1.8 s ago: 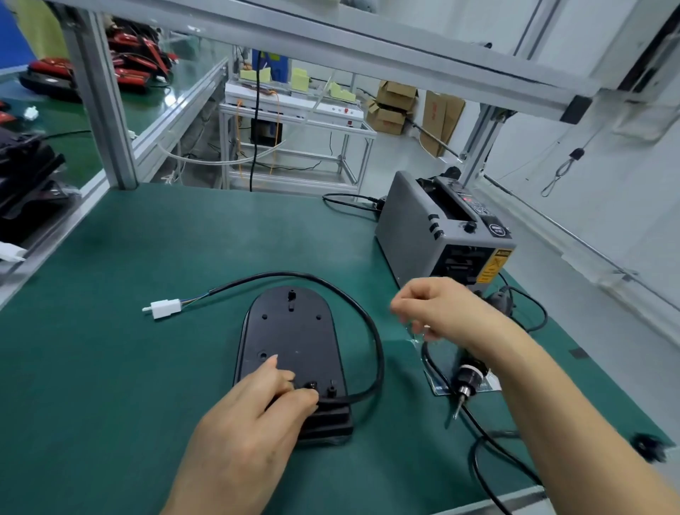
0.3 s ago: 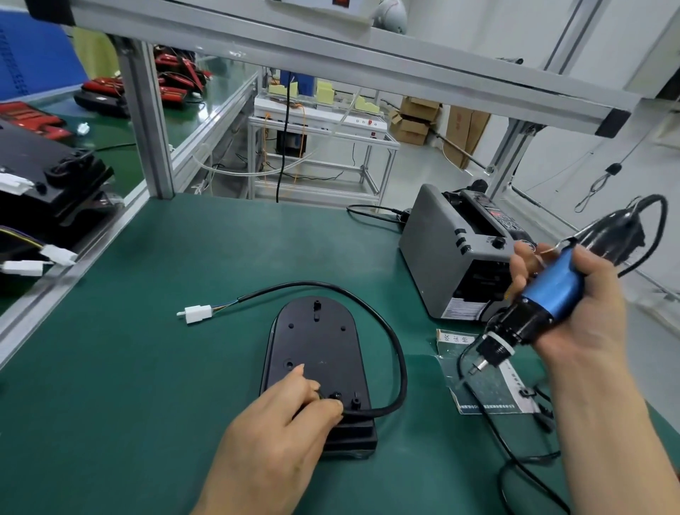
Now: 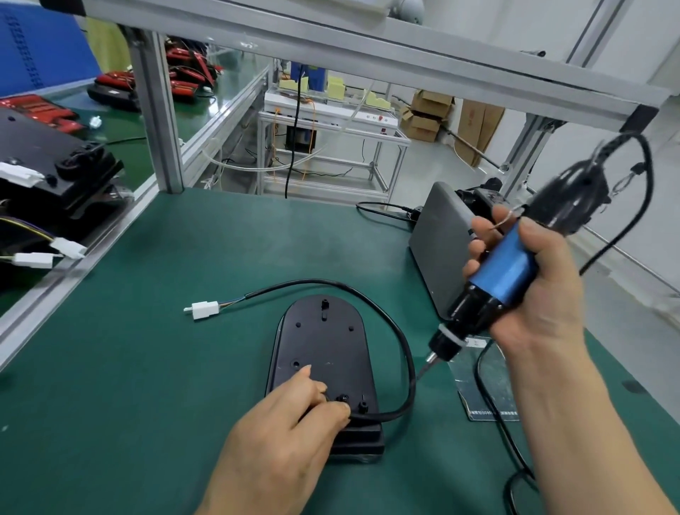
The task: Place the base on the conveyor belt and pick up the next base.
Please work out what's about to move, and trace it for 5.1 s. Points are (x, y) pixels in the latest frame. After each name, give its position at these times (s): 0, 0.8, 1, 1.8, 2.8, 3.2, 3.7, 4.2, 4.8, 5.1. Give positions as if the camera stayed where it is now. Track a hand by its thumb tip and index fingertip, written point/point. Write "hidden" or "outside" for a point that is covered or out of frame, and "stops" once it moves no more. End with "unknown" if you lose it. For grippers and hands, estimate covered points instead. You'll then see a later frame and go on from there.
blue and black electric screwdriver: (508, 268) (400, 262) (395, 264) (365, 272) (589, 296) (583, 349) (552, 357) (546, 359) (552, 364) (552, 364)
left hand: (333, 409)/(333, 414) (328, 407)/(331, 407) (327, 410)/(331, 408) (325, 413)/(330, 411) (339, 412)/(336, 418) (344, 418)/(345, 420) (346, 422)/(347, 428) (345, 421)/(347, 427) (341, 418)/(346, 420) (341, 421)/(348, 420)
right hand: (514, 224)/(489, 212) (414, 200)/(400, 200) (408, 201)/(395, 203) (360, 218)/(360, 227) (605, 250)/(587, 259) (576, 307)/(566, 327) (531, 320)/(537, 345) (520, 325)/(535, 352) (544, 307)/(538, 311) (506, 291)/(506, 293)

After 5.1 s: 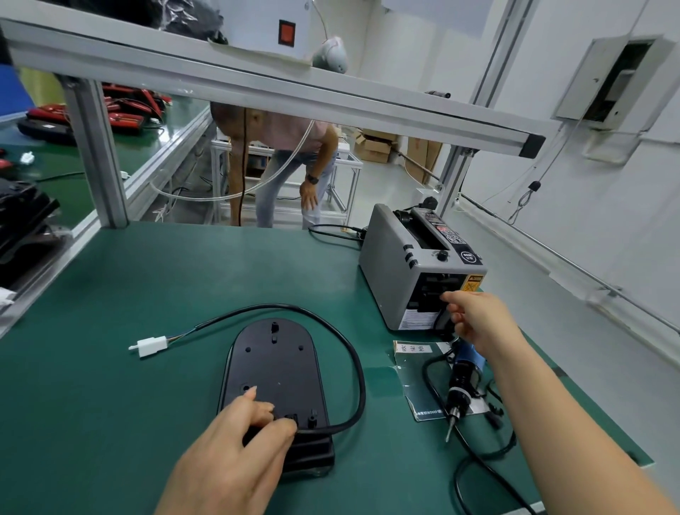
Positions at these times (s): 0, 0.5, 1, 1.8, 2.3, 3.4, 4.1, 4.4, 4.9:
small piece of black tape: hidden hidden hidden (392, 322) (278, 359) (246, 393) stops
left hand: (286, 436)/(294, 435) (285, 437)/(295, 437) (288, 439)/(296, 437) (285, 430)/(294, 429) (219, 358)/(238, 356) (231, 383)/(229, 357) stops
right hand: (442, 298)/(442, 300) (440, 287)/(446, 293) (442, 288)/(449, 294) (389, 320)/(395, 327) (278, 359)/(285, 357) (244, 385)/(249, 388) (248, 378)/(255, 394) (249, 374)/(257, 392) (249, 371)/(255, 390)

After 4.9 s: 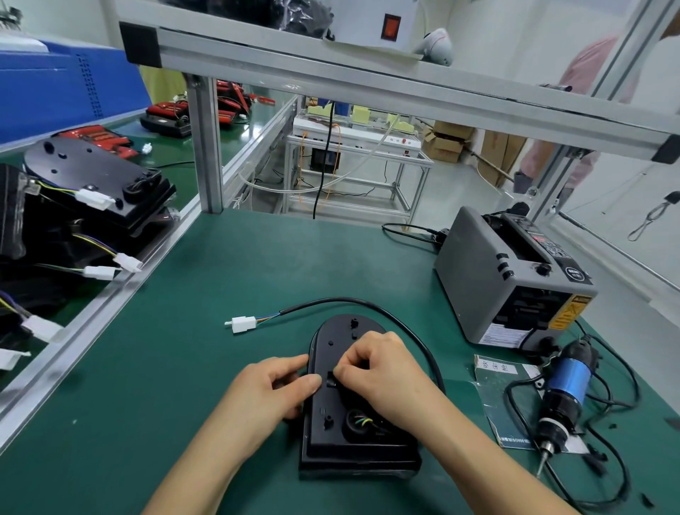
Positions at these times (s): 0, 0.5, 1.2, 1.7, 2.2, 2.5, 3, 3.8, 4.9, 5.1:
left hand: (315, 374)/(312, 349) (317, 376)/(314, 349) (326, 368)/(312, 341) (326, 369)/(312, 343) (330, 369)/(316, 344) (279, 377)/(310, 343) (290, 399)/(323, 377) (295, 418)/(343, 388) (297, 284)/(283, 287) (287, 306)/(289, 302)
right hand: (333, 362)/(340, 382) (332, 364)/(336, 380) (332, 367)/(341, 377) (343, 367)/(329, 366) (350, 381)/(328, 369) (363, 371)/(339, 367) (353, 382)/(329, 373) (378, 375)/(342, 377) (438, 371)/(403, 362) (431, 365)/(395, 363)

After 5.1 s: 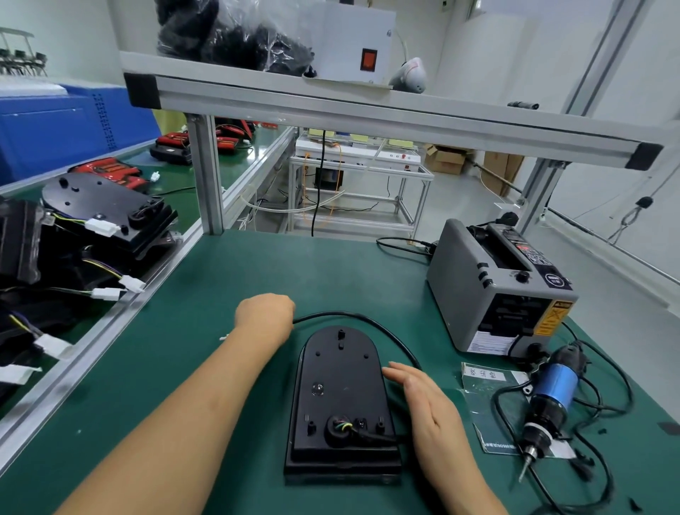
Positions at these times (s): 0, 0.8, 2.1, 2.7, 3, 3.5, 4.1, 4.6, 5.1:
black plastic base with cable and white connector: (342, 404) (341, 403) (368, 403) (372, 393) (369, 383) (366, 367) (352, 371) (326, 356) (310, 344)
small piece of black tape: (318, 390) (318, 388) (340, 395) (342, 383) (343, 373) (340, 357) (322, 361) (300, 352) (285, 345)
left hand: (280, 320)/(282, 316) (270, 380)/(280, 380) (325, 414)/(324, 374) (339, 397)/(332, 392) (315, 399)/(310, 379) (335, 389)/(323, 367) (320, 397)/(294, 367) (293, 393)/(262, 365) (284, 385)/(259, 362)
right hand: (411, 371)/(378, 371) (378, 390)/(374, 361) (400, 389)/(395, 365) (398, 387)/(396, 360) (401, 383)/(399, 353) (401, 369)/(405, 343) (383, 364)/(384, 339) (353, 353)/(352, 336) (336, 336)/(345, 312)

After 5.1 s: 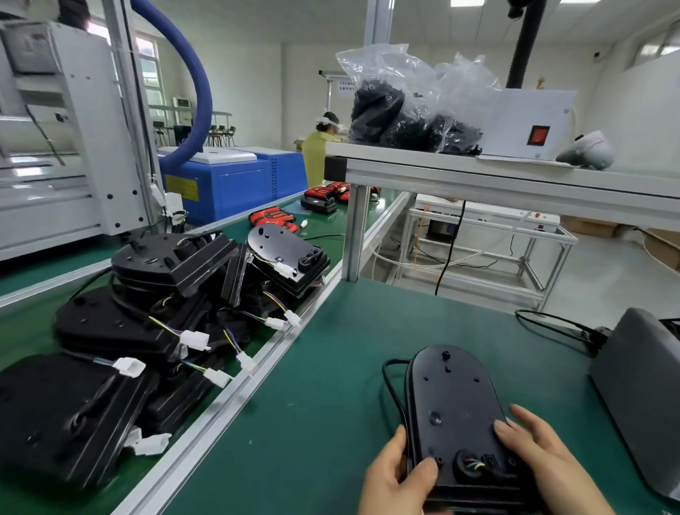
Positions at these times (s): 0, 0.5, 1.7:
black plastic base with cable and white connector: (461, 425) (379, 345) (283, 316)
small piece of black tape: (436, 418) (356, 345) (266, 324)
left hand: (431, 463)/(399, 426) (358, 385)/(339, 354) (256, 349)/(232, 326)
right hand: (489, 423)/(495, 396) (413, 346)/(426, 325) (328, 364)/(331, 334)

